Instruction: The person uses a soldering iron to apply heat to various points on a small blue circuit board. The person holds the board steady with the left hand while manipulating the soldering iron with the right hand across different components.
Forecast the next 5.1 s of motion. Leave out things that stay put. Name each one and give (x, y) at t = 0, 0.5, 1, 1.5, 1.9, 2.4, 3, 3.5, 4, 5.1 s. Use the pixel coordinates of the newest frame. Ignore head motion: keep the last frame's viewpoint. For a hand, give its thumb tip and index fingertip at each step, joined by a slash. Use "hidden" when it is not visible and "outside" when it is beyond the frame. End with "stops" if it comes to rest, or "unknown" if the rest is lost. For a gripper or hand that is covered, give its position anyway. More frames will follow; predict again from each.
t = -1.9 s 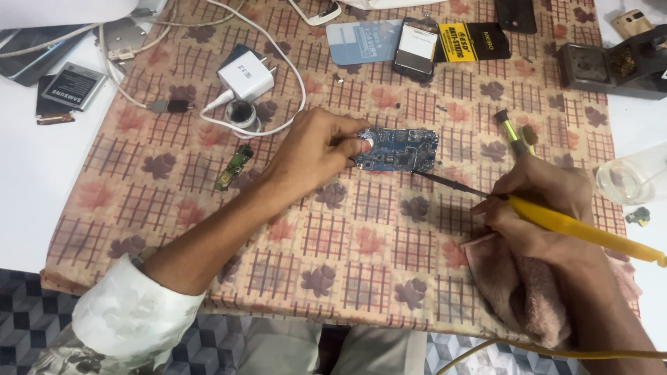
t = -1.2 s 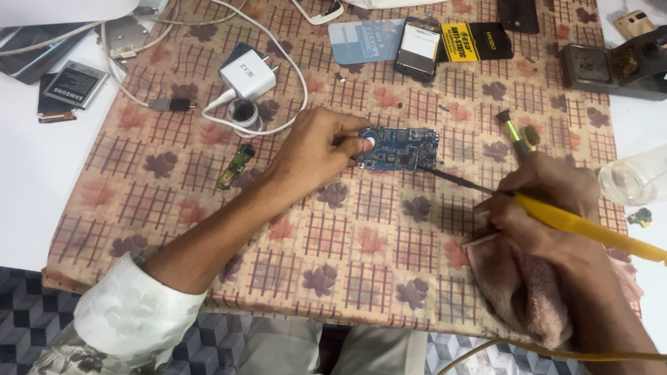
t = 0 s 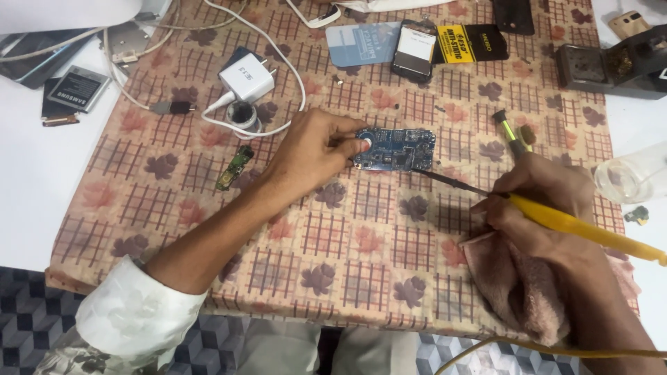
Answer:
yellow soldering iron: (541, 214) (543, 213) (544, 212) (544, 213) (541, 212) (542, 209) (543, 209) (542, 212) (544, 212) (520, 217)
right hand: (500, 191)/(501, 201) (506, 190)/(505, 201) (507, 192)/(507, 200) (507, 189)/(507, 199) (499, 187)/(502, 196) (505, 183)/(505, 191) (503, 182)/(505, 189) (501, 185)/(503, 192) (501, 190)/(507, 190) (489, 201)/(492, 193)

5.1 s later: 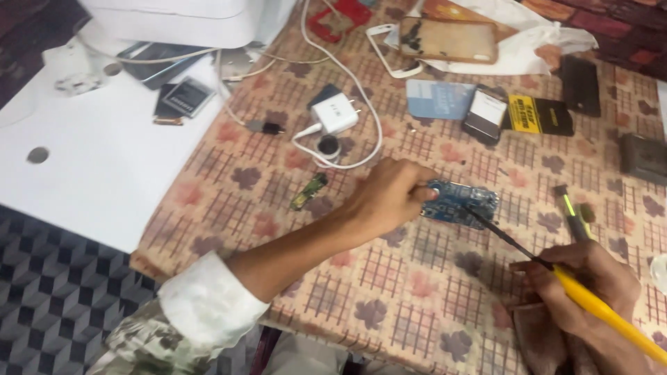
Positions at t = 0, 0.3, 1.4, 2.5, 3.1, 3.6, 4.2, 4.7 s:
yellow soldering iron: (578, 293) (571, 274) (589, 292) (586, 293) (589, 294) (597, 296) (596, 292) (593, 289)
small blue circuit board: (459, 204) (447, 192) (468, 194) (459, 195) stops
left hand: (430, 192)/(433, 193) (414, 185)/(424, 178) (440, 193)/(441, 176) (430, 193)/(435, 178) (430, 195)/(436, 180) (429, 194)/(434, 182) stops
right hand: (545, 270)/(549, 263) (529, 246)/(539, 240) (531, 288)/(549, 272) (547, 258)/(554, 257) (550, 258)/(557, 255) (560, 261)/(559, 260) (563, 257)/(560, 254) (557, 253)/(559, 253)

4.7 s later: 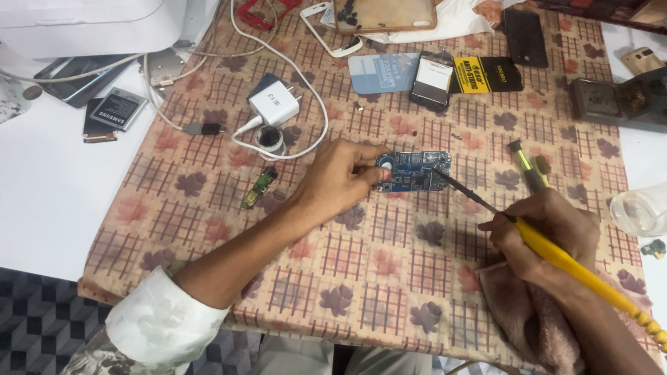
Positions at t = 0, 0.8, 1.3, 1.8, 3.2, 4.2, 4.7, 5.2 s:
yellow soldering iron: (544, 248) (542, 249) (553, 250) (551, 251) (555, 250) (558, 253) (555, 254) (553, 261)
right hand: (510, 217)/(511, 217) (508, 216)/(512, 217) (525, 218)/(518, 222) (523, 220)/(517, 223) (523, 215)/(520, 221) (524, 216)/(519, 222) (520, 219)/(518, 224) (515, 229)/(512, 234)

